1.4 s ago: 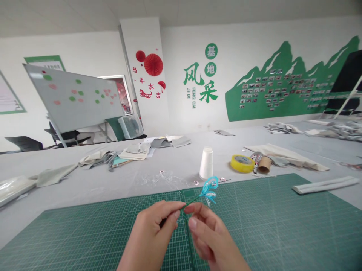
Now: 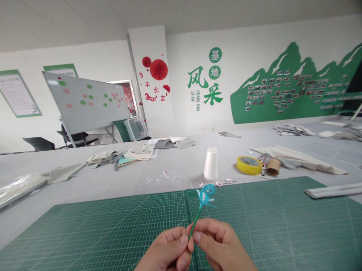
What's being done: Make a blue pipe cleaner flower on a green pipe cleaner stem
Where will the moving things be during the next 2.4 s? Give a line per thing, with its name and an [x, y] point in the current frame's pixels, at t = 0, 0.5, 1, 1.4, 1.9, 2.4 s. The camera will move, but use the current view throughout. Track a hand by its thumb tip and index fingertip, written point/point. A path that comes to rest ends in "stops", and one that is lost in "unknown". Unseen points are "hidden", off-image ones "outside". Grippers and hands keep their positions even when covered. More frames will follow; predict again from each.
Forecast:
blue pipe cleaner flower with green stem: [200, 208] [199, 210] [197, 211] [199, 211] [200, 213] [203, 216]
left hand: [190, 233]/[189, 249] [188, 234]/[191, 240] [188, 236]/[194, 241] [186, 226]/[191, 240] [192, 231]/[185, 236] [191, 236]/[187, 240]
right hand: [190, 232]/[187, 241] [193, 232]/[193, 241] [192, 233]/[195, 242] [191, 230]/[190, 241] stops

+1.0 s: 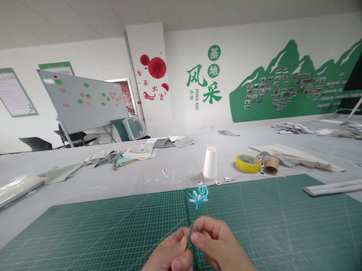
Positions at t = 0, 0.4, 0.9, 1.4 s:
blue pipe cleaner flower with green stem: [196, 211] [198, 211] [199, 213] [202, 215]
left hand: [187, 237]/[193, 242] [185, 227]/[190, 241] [191, 232]/[184, 237] [190, 237]/[186, 240]
right hand: [191, 234]/[193, 243] [190, 231]/[189, 241] stops

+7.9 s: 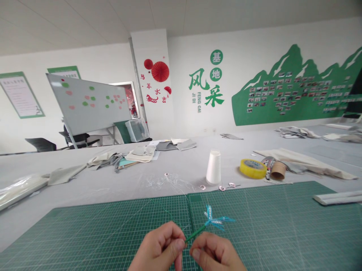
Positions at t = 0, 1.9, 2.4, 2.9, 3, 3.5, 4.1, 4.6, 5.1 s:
blue pipe cleaner flower with green stem: [205, 227] [205, 229] [203, 224] [207, 230] [208, 230] [204, 226] [210, 232] [212, 232] [207, 224]
left hand: [186, 240]/[181, 250] [192, 243]/[183, 249] [197, 240]/[188, 251] [199, 245]/[189, 256] [199, 245]/[190, 256] [198, 243]/[189, 251] [201, 249]/[193, 259] [196, 250]/[193, 260] [196, 245]/[191, 255]

